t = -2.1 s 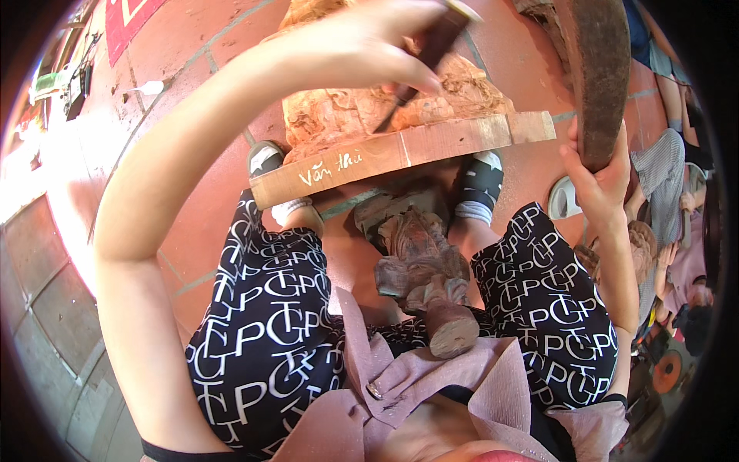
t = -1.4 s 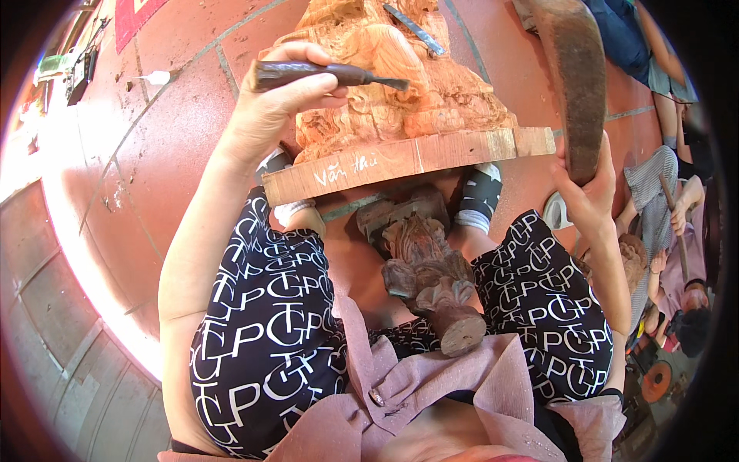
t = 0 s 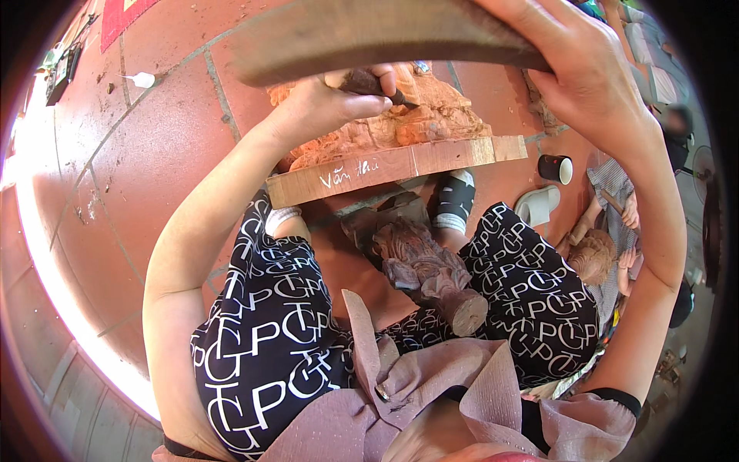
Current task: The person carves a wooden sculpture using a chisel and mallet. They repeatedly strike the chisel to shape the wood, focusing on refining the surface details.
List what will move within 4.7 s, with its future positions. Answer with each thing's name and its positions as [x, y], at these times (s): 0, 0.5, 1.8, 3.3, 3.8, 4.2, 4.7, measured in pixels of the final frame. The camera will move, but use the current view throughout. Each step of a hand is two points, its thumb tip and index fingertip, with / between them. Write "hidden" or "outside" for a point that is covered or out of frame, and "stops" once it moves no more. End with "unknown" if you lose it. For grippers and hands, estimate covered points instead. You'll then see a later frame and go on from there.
dark wooden-handled chisel: [372, 84] [372, 87] [362, 98] hidden [357, 116] [347, 104] [348, 105]
long wooden mallet: [416, 35] [432, 39] [332, 56] [372, 83] [373, 69] [326, 43] [376, 48]
left hand: [386, 105]/[384, 93] [381, 101]/[384, 90] [380, 113]/[373, 104] [366, 132]/[361, 101] [378, 128]/[369, 115] [366, 131]/[350, 114] [365, 120]/[356, 108]
right hand: [528, 52]/outside [530, 54]/outside [427, 35]/outside [450, 69]/[370, 14] [466, 56]/[349, 12] [433, 30]/outside [453, 53]/[366, 2]

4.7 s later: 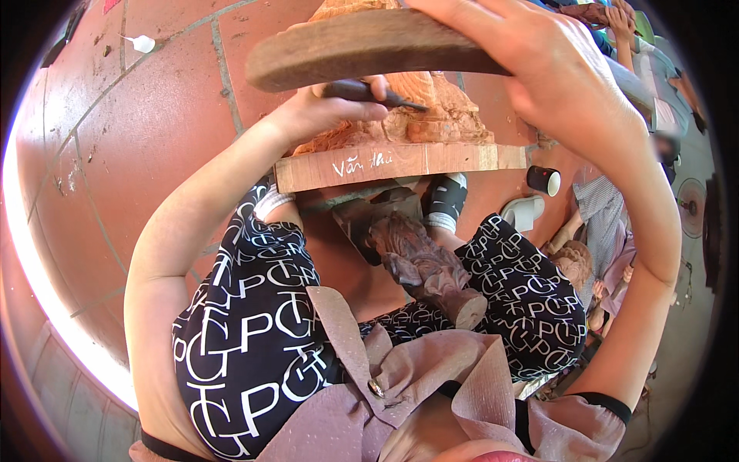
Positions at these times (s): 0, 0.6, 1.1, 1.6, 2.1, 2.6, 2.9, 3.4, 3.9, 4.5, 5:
dark wooden-handled chisel: [369, 94] [379, 133] [407, 170] [408, 162] [409, 166] [419, 164] [412, 163] [398, 157] [405, 169] [401, 166] [347, 46]
long wooden mallet: [427, 44] [571, 90] [509, 202] [482, 220] [478, 246] [488, 266] [475, 264] [468, 225] [468, 238] [466, 223] [466, 206]
left hand: [384, 111]/[377, 98] [383, 134]/[399, 130] [397, 192]/[417, 178] [407, 185]/[416, 175] [405, 189]/[419, 175] [418, 177]/[430, 165] [413, 176]/[422, 170] [396, 177]/[408, 165] [403, 189]/[417, 177] [399, 182]/[412, 173] [366, 56]/[357, 29]
right hand: [497, 65]/outside [550, 168]/[559, 125] [544, 211]/[552, 182] [533, 215]/[530, 188] [532, 223]/[530, 192] [530, 223]/[535, 196] [526, 222]/[524, 202] [522, 211]/[512, 185] [518, 219]/[511, 191] [518, 208]/[508, 182] [515, 207]/[521, 166]

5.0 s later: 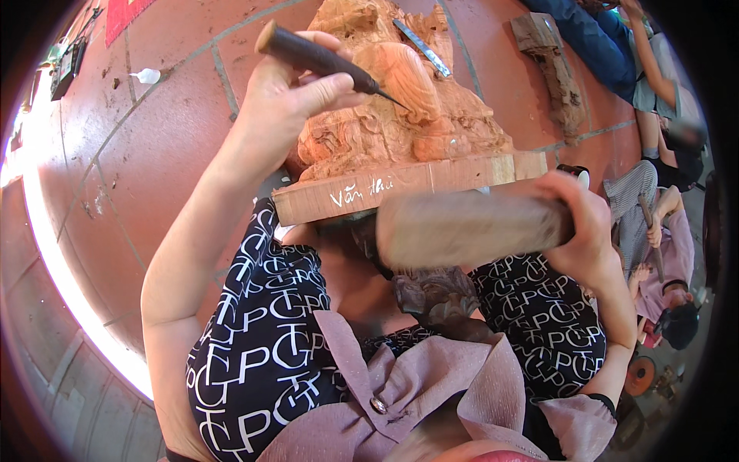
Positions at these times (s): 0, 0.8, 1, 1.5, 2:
dark wooden-handled chisel: [329, 67] [385, 100] [364, 100] [442, 61] [419, 45]
long wooden mallet: [479, 228] [545, 137] stops
left hand: [350, 76]/[339, 45] [414, 124]/[401, 97] [385, 123]/[374, 96] [460, 76]/[462, 36] [416, 14]/outside
right hand: [535, 224]/[537, 181] [536, 179]/[529, 154] stops

